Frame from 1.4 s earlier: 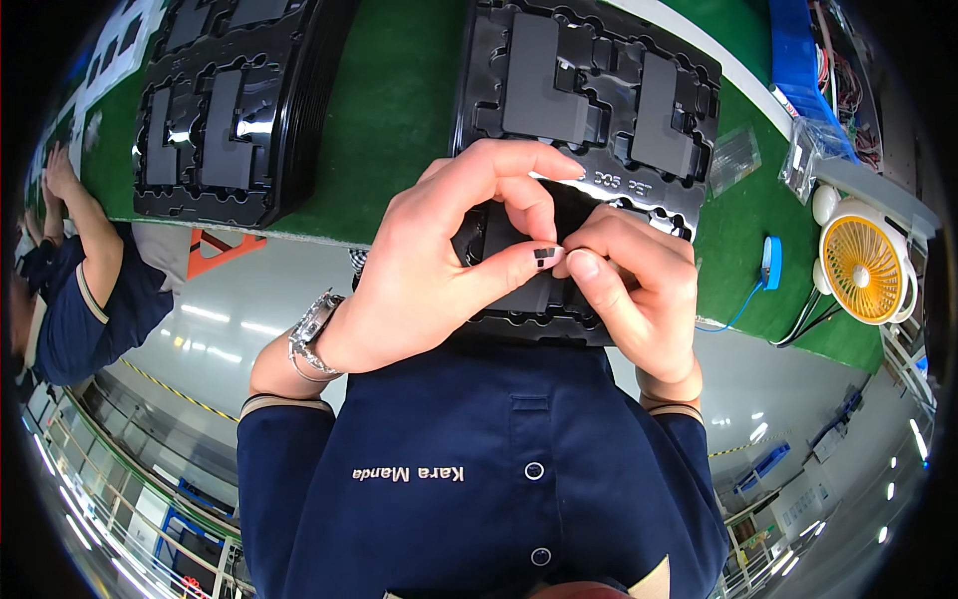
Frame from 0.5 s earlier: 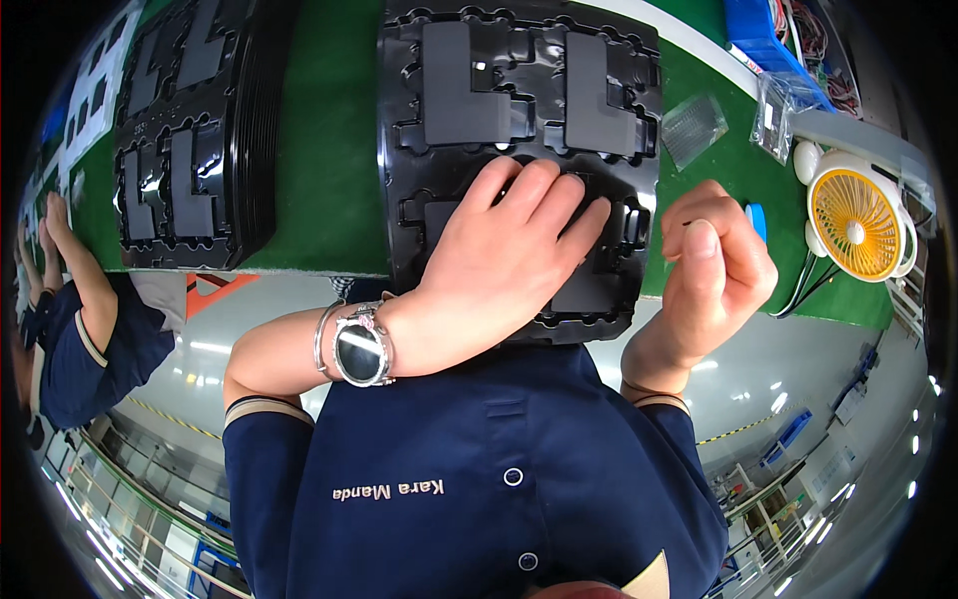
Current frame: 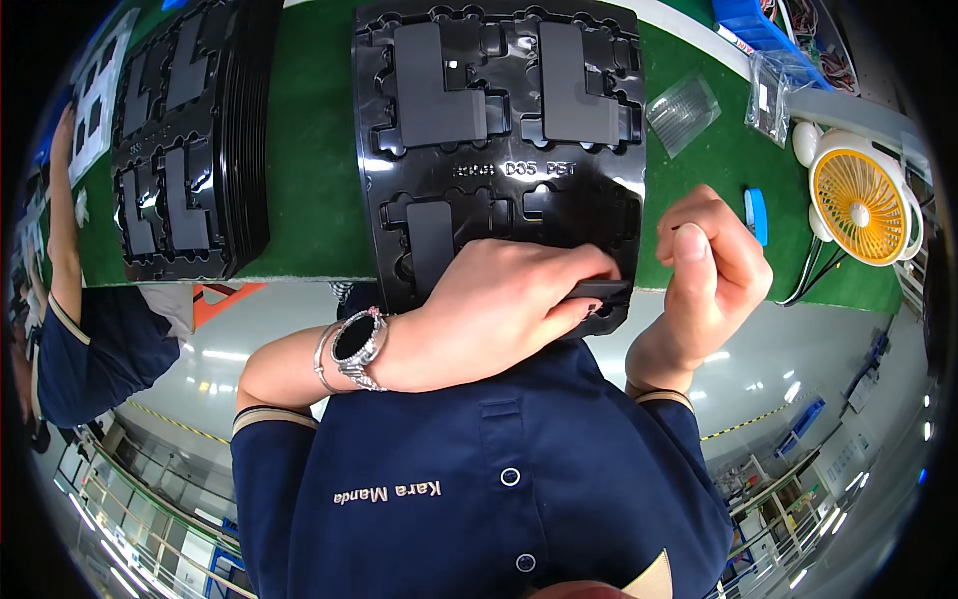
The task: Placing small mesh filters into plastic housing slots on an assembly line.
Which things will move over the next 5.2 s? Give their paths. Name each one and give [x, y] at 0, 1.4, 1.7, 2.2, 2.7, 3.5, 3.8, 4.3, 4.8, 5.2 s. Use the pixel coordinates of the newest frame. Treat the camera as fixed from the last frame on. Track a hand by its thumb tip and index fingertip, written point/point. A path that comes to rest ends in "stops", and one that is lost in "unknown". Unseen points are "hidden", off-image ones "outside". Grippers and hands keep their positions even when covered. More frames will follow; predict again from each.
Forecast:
black plastic tray: [501, 165] [501, 165] [501, 165] [501, 165] [503, 166] [195, 123] [205, 128] [169, 138] stops
dark gray L-shaped part: [596, 289] [511, 218] [512, 230] [587, 267] [442, 225] [256, 189] [204, 197] [179, 208] stops
left hand: [582, 304]/[605, 267] [525, 236]/[530, 211] [521, 232]/[540, 204] [560, 261]/[587, 193] [388, 200]/[360, 136] [106, 209]/[113, 166] [124, 181]/[114, 166] [148, 181]/[121, 153] [449, 237]/[454, 131] [461, 231]/[472, 130]
right hand: [667, 229]/[667, 238] [553, 221]/[556, 227] [595, 199]/[606, 207] [688, 204]/[676, 215] [540, 251]/[549, 256] [661, 254]/[638, 260] [625, 244]/[613, 255] [574, 236]/[581, 247] [464, 251]/[474, 241] [464, 239]/[485, 238]

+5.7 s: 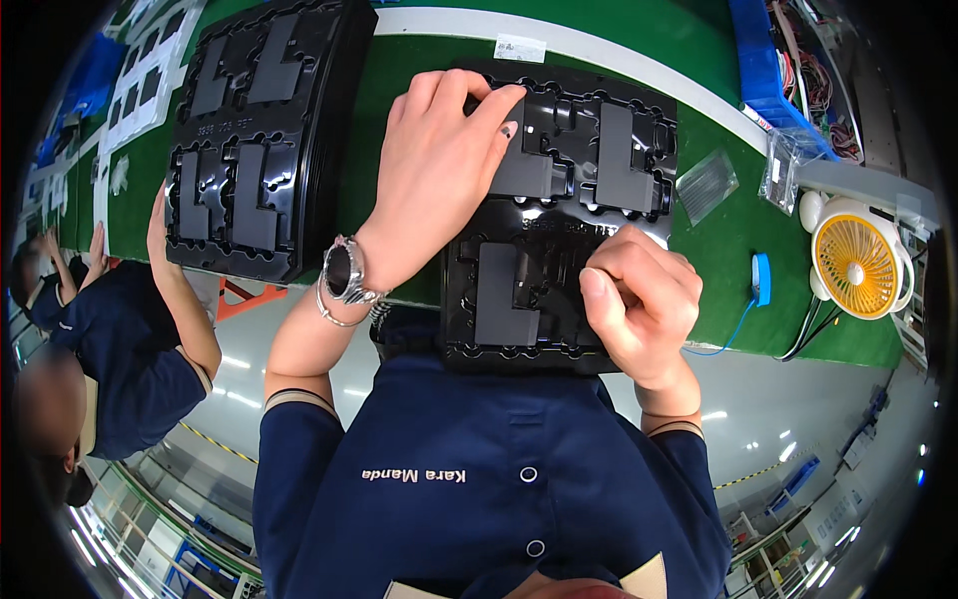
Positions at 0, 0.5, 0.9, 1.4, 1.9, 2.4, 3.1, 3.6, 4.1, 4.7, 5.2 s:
dark gray L-shaped part: [519, 157] [512, 149] [510, 210] [516, 228] [516, 227] [509, 219] [511, 141] [505, 119] stops
left hand: [502, 130]/[519, 95] [521, 159]/[530, 136] [537, 220]/[539, 200] [537, 247]/[540, 222] [534, 252]/[539, 218] [528, 233]/[535, 211] [503, 142]/[518, 86] [532, 218]/[574, 142] [538, 224]/[593, 158] [619, 137]/[633, 113] [599, 186]/[610, 161]
right hand: [575, 269]/[593, 278] [604, 241]/[615, 253] [587, 223]/[592, 229] [562, 234]/[563, 237] [561, 232]/[563, 237] [564, 216]/[575, 221] [591, 208]/[591, 216] [558, 226]/[566, 225] [568, 231]/[583, 236] [628, 245]/[638, 253] [655, 226]/[654, 241]

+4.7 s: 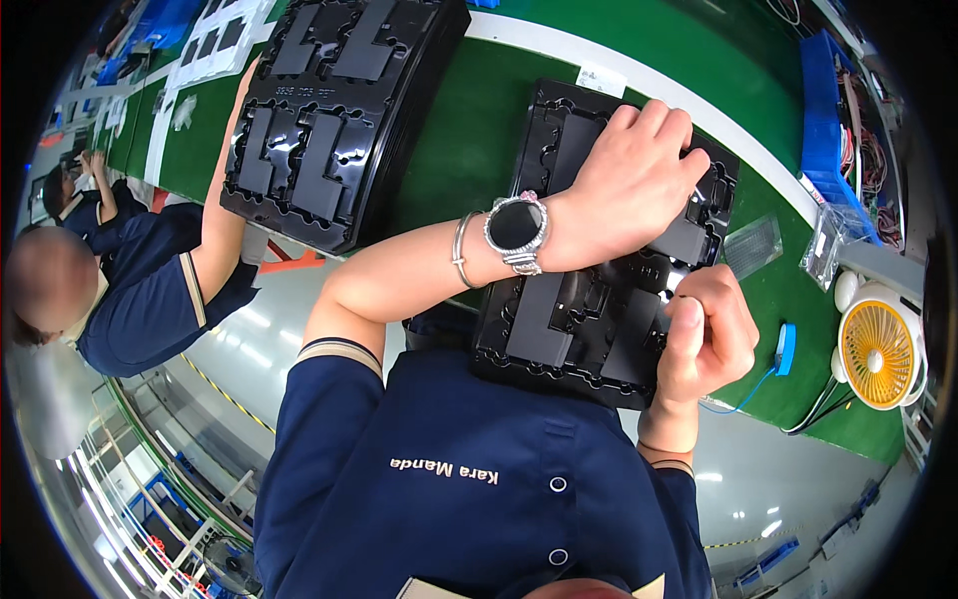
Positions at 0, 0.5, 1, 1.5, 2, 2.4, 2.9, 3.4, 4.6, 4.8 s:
dark gray L-shaped part: [678, 228] [658, 207] [583, 233] [588, 240] [590, 240] [582, 235] [678, 190] [674, 212] stops
left hand: [680, 184]/[697, 164] [653, 229]/[667, 207] [601, 252]/[614, 232] [601, 260]/[612, 234] [597, 260]/[610, 232] [594, 255]/[606, 230] [672, 190]/[690, 147] [641, 259]/[681, 202] [531, 305]/[564, 269] [536, 315]/[564, 284]
right hand: [669, 289]/[677, 299] [697, 277]/[693, 291] [631, 252]/[627, 252] [629, 251]/[630, 253] unknown

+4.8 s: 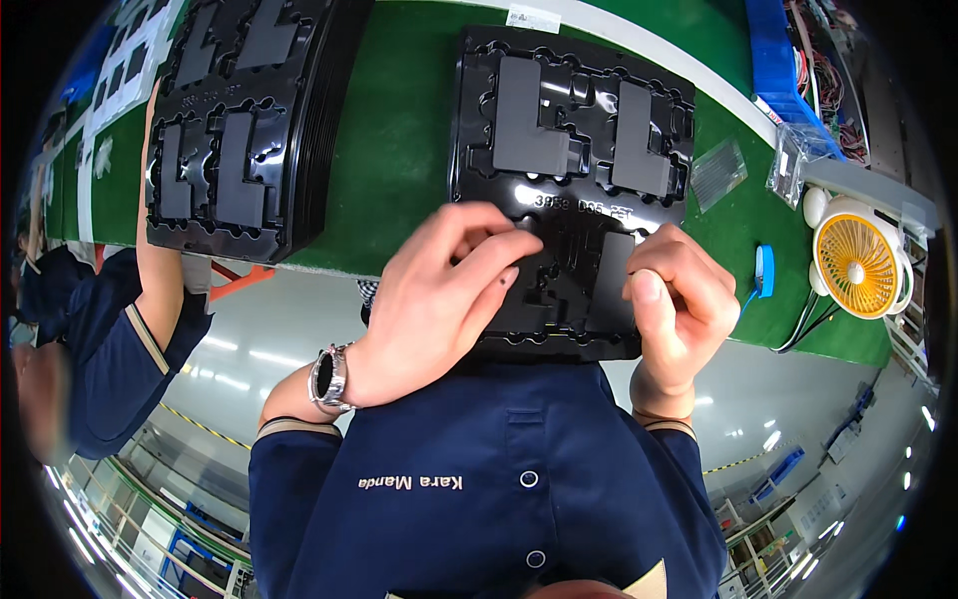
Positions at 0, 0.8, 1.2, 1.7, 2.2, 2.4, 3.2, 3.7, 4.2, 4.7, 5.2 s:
dark gray L-shaped part: [501, 285] [507, 245] [519, 236] [520, 237] [520, 242] [522, 243] [505, 251] [513, 285] [521, 310] [521, 310] hidden
left hand: [504, 282]/[529, 243] [531, 256]/[537, 228] [545, 252]/[549, 223] [542, 255]/[549, 227] [540, 258]/[547, 234] [540, 260]/[544, 237] [524, 259]/[533, 237] [492, 275]/[511, 222] [533, 287]/[555, 207] [521, 258]/[585, 187] [566, 261]/[608, 214]
right hand: [619, 269]/[632, 276] [559, 242]/[557, 247] [566, 236]/[564, 241] [567, 237]/[564, 243] [567, 242]/[561, 249] [568, 243]/[563, 250] [583, 233]/[592, 235] [638, 251]/[635, 261] [552, 283]/[563, 282] [551, 271]/[563, 271] [619, 268]/[633, 275]

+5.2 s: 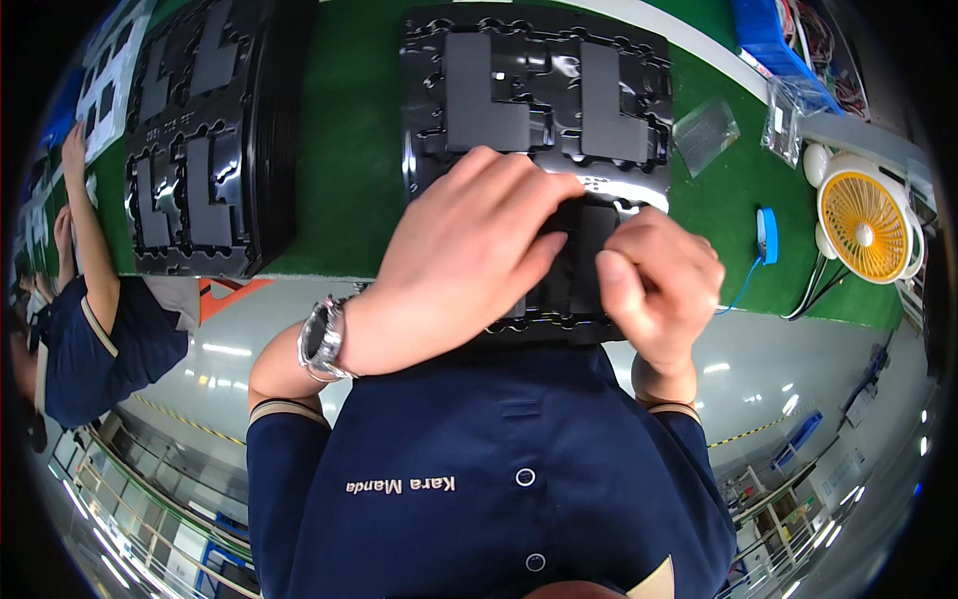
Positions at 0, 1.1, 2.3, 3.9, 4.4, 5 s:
black plastic tray: [536, 165] [536, 165] [536, 165] [544, 174] [215, 110] [202, 133]
dark gray L-shaped part: [474, 102] [474, 102] [474, 102] [494, 85] [140, 73] [141, 101]
dark gray L-shaped part: [605, 109] [605, 109] [605, 109] [619, 109] outside [198, 65]
dark gray L-shaped part: hidden hidden hidden [503, 309] [128, 305] [119, 233]
dark gray L-shaped part: [593, 262] [560, 270] hidden [605, 273] [276, 209] [196, 214]
left hand: [541, 243]/[579, 189] [582, 281]/[592, 256] unknown
right hand: [597, 247]/[613, 253] [632, 262]/[635, 265] [577, 240]/[572, 245] [634, 180]/[624, 187] [727, 201]/[702, 207] [701, 174]/[677, 184]

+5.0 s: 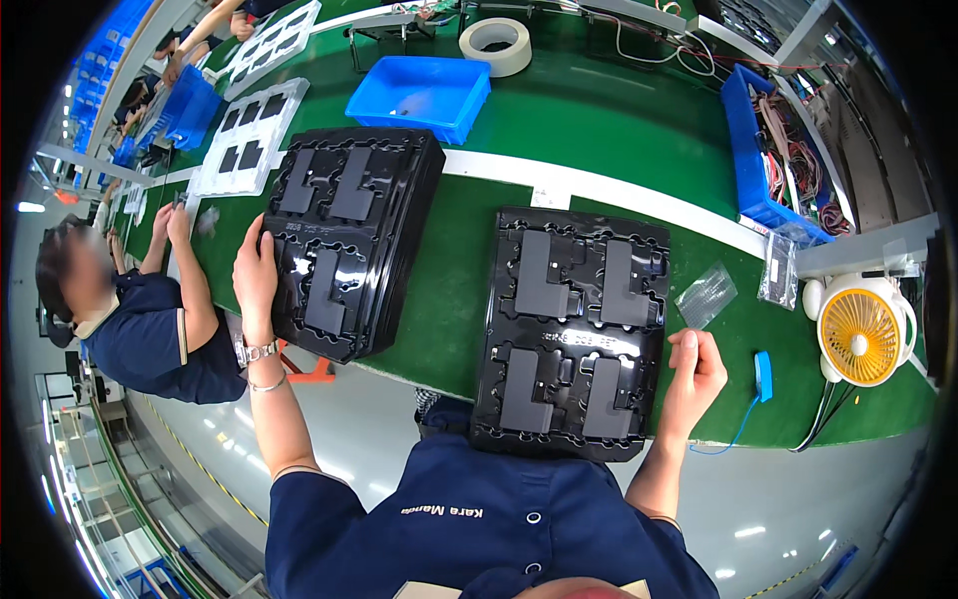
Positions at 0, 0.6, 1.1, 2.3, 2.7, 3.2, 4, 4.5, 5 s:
clear sheet of small black mesh filters: [705, 295] [705, 295] [705, 295] [705, 295] [705, 295] [711, 296] [526, 283] [541, 292] [543, 302]
left hand: [266, 233]/[261, 215] [273, 228]/[269, 213] [284, 223]/[274, 210] [278, 231]/[274, 216] [265, 264]/[259, 239] [592, 323]/[609, 299] [554, 257]/[568, 252] [557, 276]/[564, 266] [560, 283]/[563, 279]
right hand: [690, 330]/[674, 341] [666, 320]/[657, 327] [691, 312]/[674, 321] [701, 307]/[703, 314] [737, 309]/[754, 301] [726, 296]/[738, 284] [561, 287]/[573, 236] [582, 275]/[587, 274] [579, 282]/[586, 283]

